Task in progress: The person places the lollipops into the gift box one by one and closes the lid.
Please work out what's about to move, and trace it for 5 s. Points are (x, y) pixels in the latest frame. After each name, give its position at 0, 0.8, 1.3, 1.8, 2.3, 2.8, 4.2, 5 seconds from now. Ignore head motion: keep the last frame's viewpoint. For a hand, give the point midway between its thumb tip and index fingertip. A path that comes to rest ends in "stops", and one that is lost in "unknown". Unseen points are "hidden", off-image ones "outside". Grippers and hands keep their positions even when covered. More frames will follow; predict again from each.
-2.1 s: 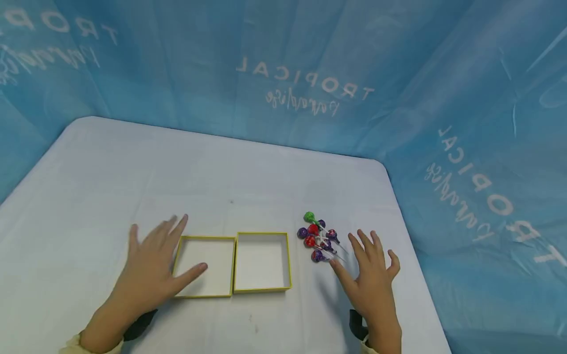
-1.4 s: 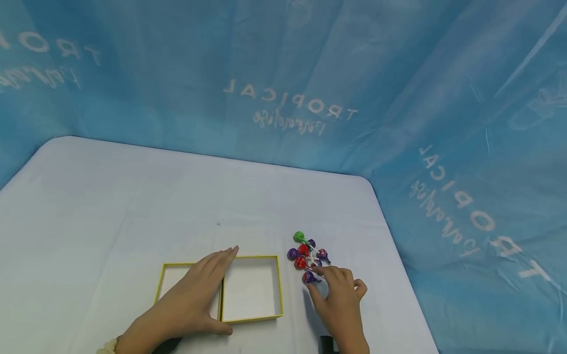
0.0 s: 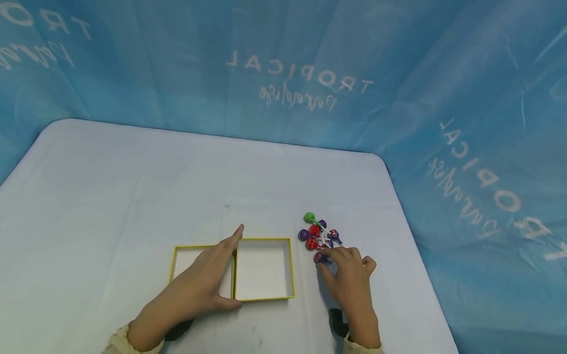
purple lollipop: (320, 258) (318, 257) (312, 256) (299, 260) (288, 262) (267, 269) (254, 290) (252, 292)
right hand: (321, 259) (318, 258) (313, 260) (300, 263) (289, 266) (267, 274) (253, 292) (252, 295)

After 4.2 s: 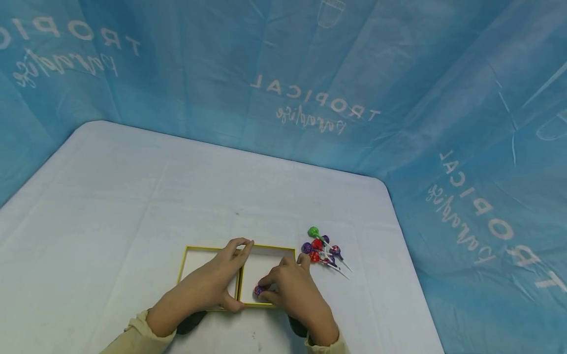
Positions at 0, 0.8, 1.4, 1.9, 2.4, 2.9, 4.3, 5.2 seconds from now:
right hand: (259, 295) (257, 297) (257, 296) (265, 289) (281, 273) (302, 262) (318, 257) (314, 258)

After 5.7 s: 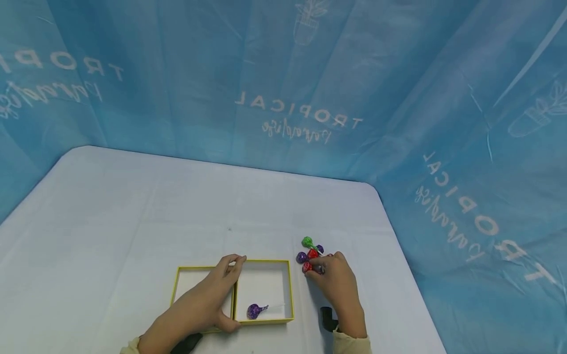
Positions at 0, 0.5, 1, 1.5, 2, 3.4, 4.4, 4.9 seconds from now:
red lollipop: (307, 266) (309, 266) (308, 263) (299, 260) (283, 264) (264, 287) (259, 282) (258, 283)
right hand: (309, 270) (309, 270) (309, 267) (301, 263) (284, 267) (264, 290) (259, 284) (258, 286)

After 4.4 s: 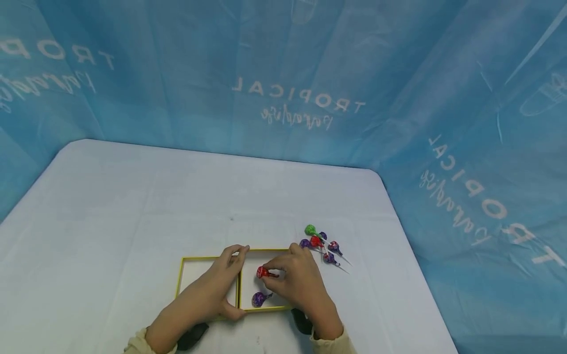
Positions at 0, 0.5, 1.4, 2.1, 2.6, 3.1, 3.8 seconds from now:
red lollipop: (262, 272) (261, 274) (258, 276) (258, 278) (258, 280) (259, 282) (257, 286)
right hand: (263, 275) (262, 276) (259, 278) (257, 281) (259, 283) (259, 284) (259, 288)

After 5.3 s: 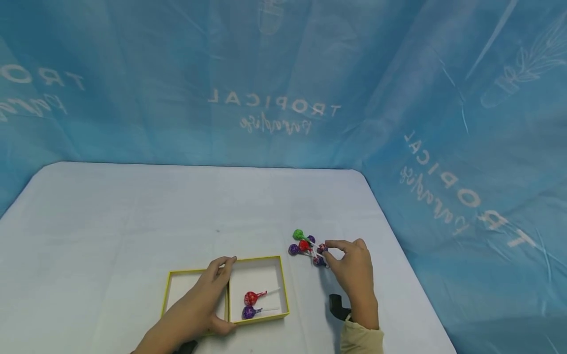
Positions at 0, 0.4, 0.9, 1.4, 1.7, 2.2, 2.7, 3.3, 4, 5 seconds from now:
right hand: (326, 249) (323, 253) (322, 259) (316, 257) (313, 256) (306, 248) (303, 247) (301, 248) (305, 246) (303, 252)

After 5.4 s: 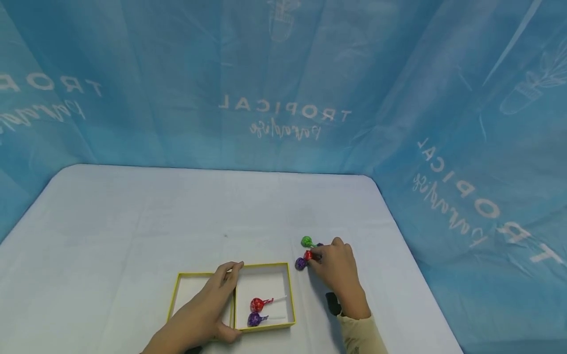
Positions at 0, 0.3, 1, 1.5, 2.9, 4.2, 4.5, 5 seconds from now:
red lollipop: (308, 256) (309, 255) (307, 251) (300, 251) (259, 279) (252, 293) stops
right hand: (311, 258) (311, 257) (310, 254) (302, 254) (261, 281) (254, 295) stops

